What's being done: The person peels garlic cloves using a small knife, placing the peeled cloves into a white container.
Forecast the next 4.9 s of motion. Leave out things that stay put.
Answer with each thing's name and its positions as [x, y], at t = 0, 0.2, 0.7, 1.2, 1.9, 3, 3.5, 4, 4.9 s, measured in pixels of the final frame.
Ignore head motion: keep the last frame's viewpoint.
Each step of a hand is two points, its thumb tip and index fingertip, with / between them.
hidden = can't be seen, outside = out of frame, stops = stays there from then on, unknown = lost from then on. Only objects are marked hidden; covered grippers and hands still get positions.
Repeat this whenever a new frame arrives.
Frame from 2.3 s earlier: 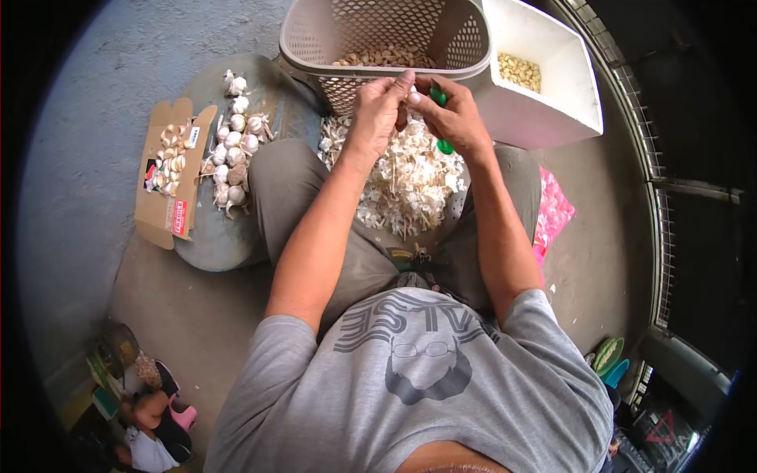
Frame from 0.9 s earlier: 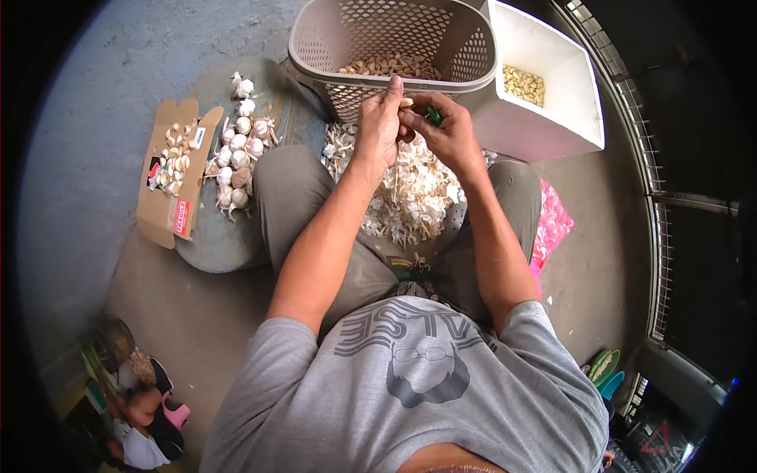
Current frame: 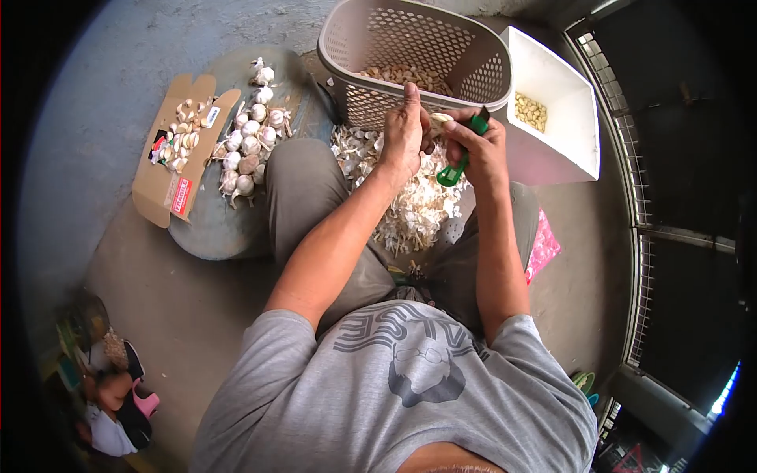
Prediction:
green utility knife: [465, 147] [487, 118] [464, 113] [231, 185] [219, 205] stops
garlic clove: [441, 118] [468, 75] hidden hidden hidden hidden hidden hidden hidden
left hand: [413, 87]/[426, 122] [420, 90]/[432, 115] [467, 127]/[462, 115] [237, 205]/[218, 192] [386, 172]/[437, 143] [499, 211]/[486, 127] [531, 217]/[538, 165] [527, 228]/[517, 162] [251, 187]/[238, 160]
right hand: [448, 122]/[448, 119] [476, 82]/[473, 72] [498, 95]/[478, 88] [451, 156]/[441, 146] [406, 217]/[395, 144] [538, 168]/[494, 94] [529, 141]/[495, 113] [507, 151]/[466, 136] [471, 161]/[459, 154]

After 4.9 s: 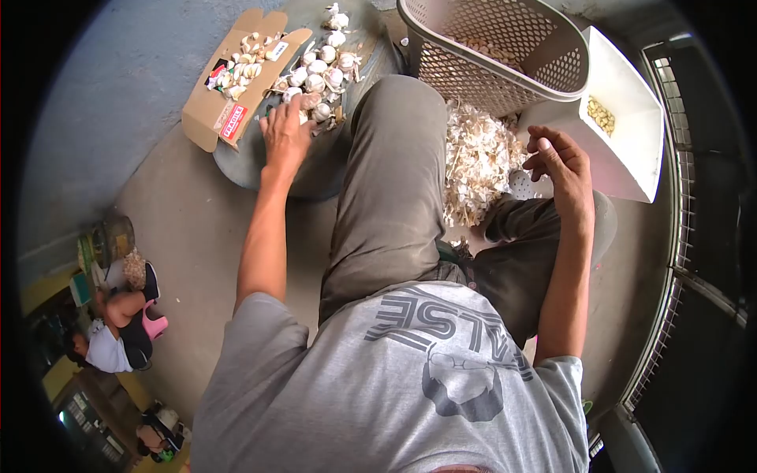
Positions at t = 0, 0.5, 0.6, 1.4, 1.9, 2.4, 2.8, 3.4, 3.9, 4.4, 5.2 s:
white garlic bulb with long stem: hidden hidden hidden hidden hidden hidden hidden hidden [626, 186] [553, 105] [555, 100]
left hand: [308, 123]/[300, 93] [305, 110]/[297, 92] [307, 122]/[300, 104] [417, 49]/[408, 34] [456, 73]/[440, 60] [453, 74]/[442, 62] [459, 76]/[443, 63] [494, 90]/[494, 73] [588, 152]/[589, 130] [567, 95]/[539, 97] [558, 79]/[554, 103]
right hand: [542, 139]/[531, 129] [512, 112]/[511, 98] [517, 124]/[515, 113] [517, 331]/[516, 323] [529, 269]/[535, 269] [543, 262]/[548, 264] [540, 265]/[544, 267] [491, 322]/[493, 313] [629, 196]/[624, 173] [574, 89]/[553, 108] [564, 88]/[553, 100]

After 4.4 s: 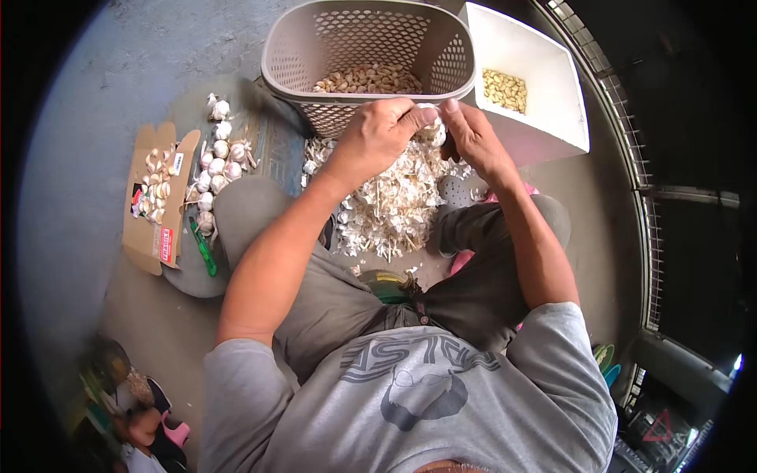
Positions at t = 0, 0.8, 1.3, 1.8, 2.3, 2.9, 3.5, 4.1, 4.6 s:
white garlic bulb with long stem: [431, 125] [431, 118] [430, 133] [419, 126] [444, 127] [457, 121] [457, 113] [455, 113] [428, 112]
left hand: [437, 111]/[414, 123] [420, 99]/[432, 121] [418, 94]/[432, 141] [414, 99]/[412, 113] [435, 128]/[432, 133] [425, 146]/[417, 158] [415, 141]/[390, 124] [383, 106]/[369, 115] [426, 137]/[426, 102]
right hand: [445, 98]/[435, 124] [437, 99]/[431, 116] [432, 106]/[436, 118] [420, 143]/[413, 106] [437, 138]/[436, 115] [462, 118]/[452, 108] [437, 106]/[445, 113] [459, 90]/[442, 110] [416, 119]/[426, 97]

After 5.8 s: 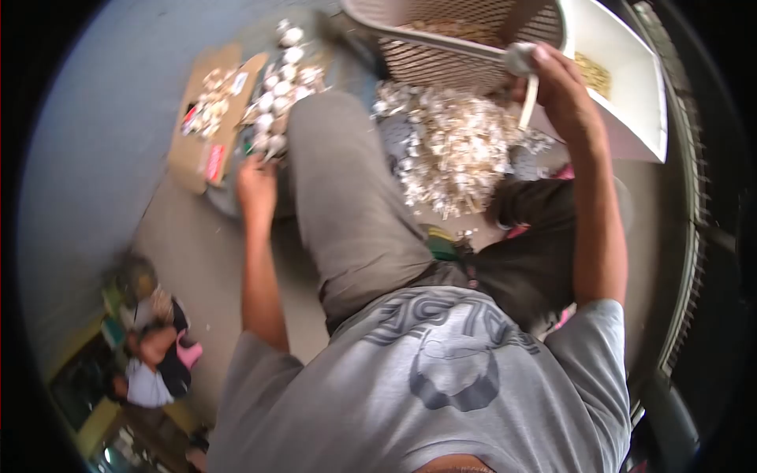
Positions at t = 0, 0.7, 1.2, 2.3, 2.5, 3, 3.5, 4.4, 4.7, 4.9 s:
green utility knife: [248, 151] [254, 169] [523, 40] [515, 58] [510, 63] [526, 65] [509, 56] [531, 66] [530, 61] [527, 60]
white garlic bulb with long stem: [520, 59] [489, 73] [511, 58] [488, 35] [480, 41] [482, 36] [480, 34] [459, 18] [483, 35] [488, 47]
left hand: [271, 162]/[261, 156] [260, 171]/[253, 163] [499, 29]/[510, 37] [483, 10]/[496, 32] [475, 14]/[487, 35] [478, 10]/[495, 30] [487, 8]/[475, 30] outside/[475, 7] [479, 14]/[492, 12] [479, 14]/[494, 18]
right hand: [539, 50]/[512, 55] [496, 69]/[488, 74] [502, 61]/[505, 42] [487, 44]/[485, 51] [483, 50]/[480, 60] [513, 50]/[510, 56] [509, 73]/[517, 67] [515, 72]/[515, 69] [501, 64]/[508, 60] [504, 70]/[518, 70]

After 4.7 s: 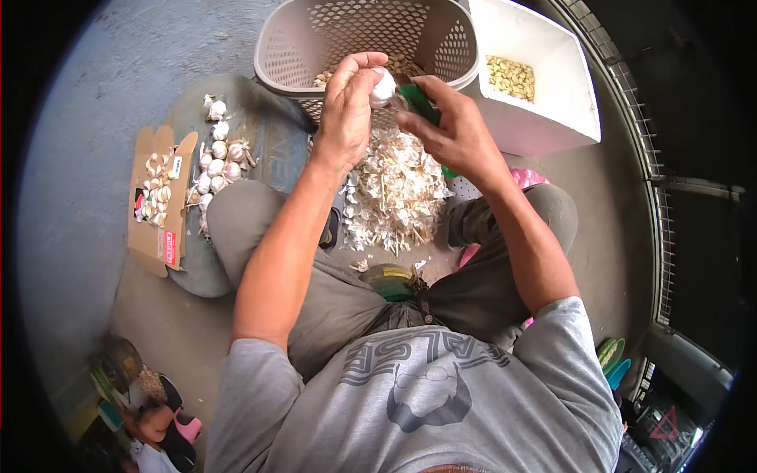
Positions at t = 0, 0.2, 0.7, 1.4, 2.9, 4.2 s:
green utility knife: [423, 109] [422, 105] [415, 107] [414, 128] [422, 106] [468, 105]
white garlic bulb with long stem: [381, 86] [388, 97] [378, 83] [387, 103] [393, 92] [392, 85]
left hand: [372, 66]/[387, 59] [373, 66]/[391, 64] [373, 56]/[385, 78] [385, 77]/[381, 98] [387, 72]/[403, 82] [393, 66]/[401, 61]
right hand: [401, 113]/[409, 105] [407, 118]/[421, 112] [415, 118]/[416, 107] [418, 139]/[417, 133] [422, 115]/[428, 108] [440, 97]/[449, 98]

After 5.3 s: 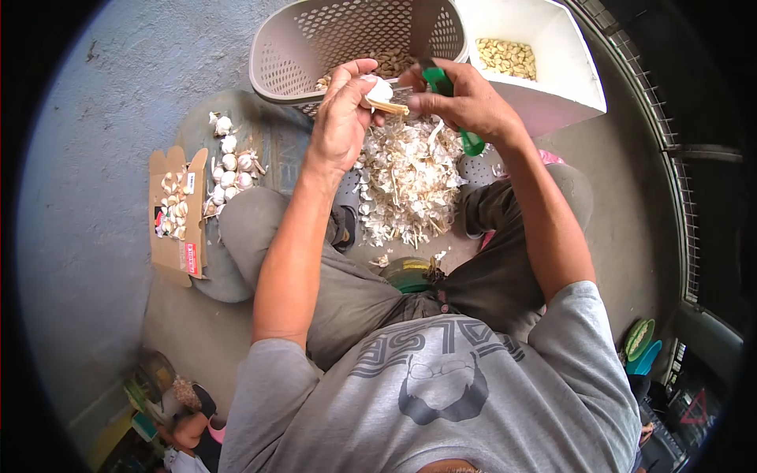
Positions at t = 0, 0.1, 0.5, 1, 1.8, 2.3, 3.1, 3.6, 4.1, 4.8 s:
green utility knife: [450, 101] [435, 104] [445, 108] [444, 110] [435, 113] [441, 114] [449, 102] [441, 115] [448, 117] [435, 119]
white garlic bulb with long stem: [376, 92] [388, 98] [410, 92] [405, 99] [402, 105] [404, 108] [408, 89] [401, 106] [410, 108] [393, 107]
left hand: [368, 81]/[376, 65] [383, 90]/[385, 68] [400, 94]/[401, 71] [373, 87]/[372, 89] [389, 95]/[389, 89] [394, 92]/[397, 89] [368, 92]/[365, 87] [386, 95]/[387, 91] [378, 121]/[384, 116] [384, 97]/[381, 90]
right hand: [414, 107]/[403, 81] [395, 108]/[382, 73] [404, 98]/[405, 85] [405, 106]/[400, 87] [394, 108]/[399, 103] [403, 102]/[402, 101] [411, 92]/[408, 83] [399, 106]/[408, 100] [413, 111]/[398, 97] [398, 98]/[393, 100]

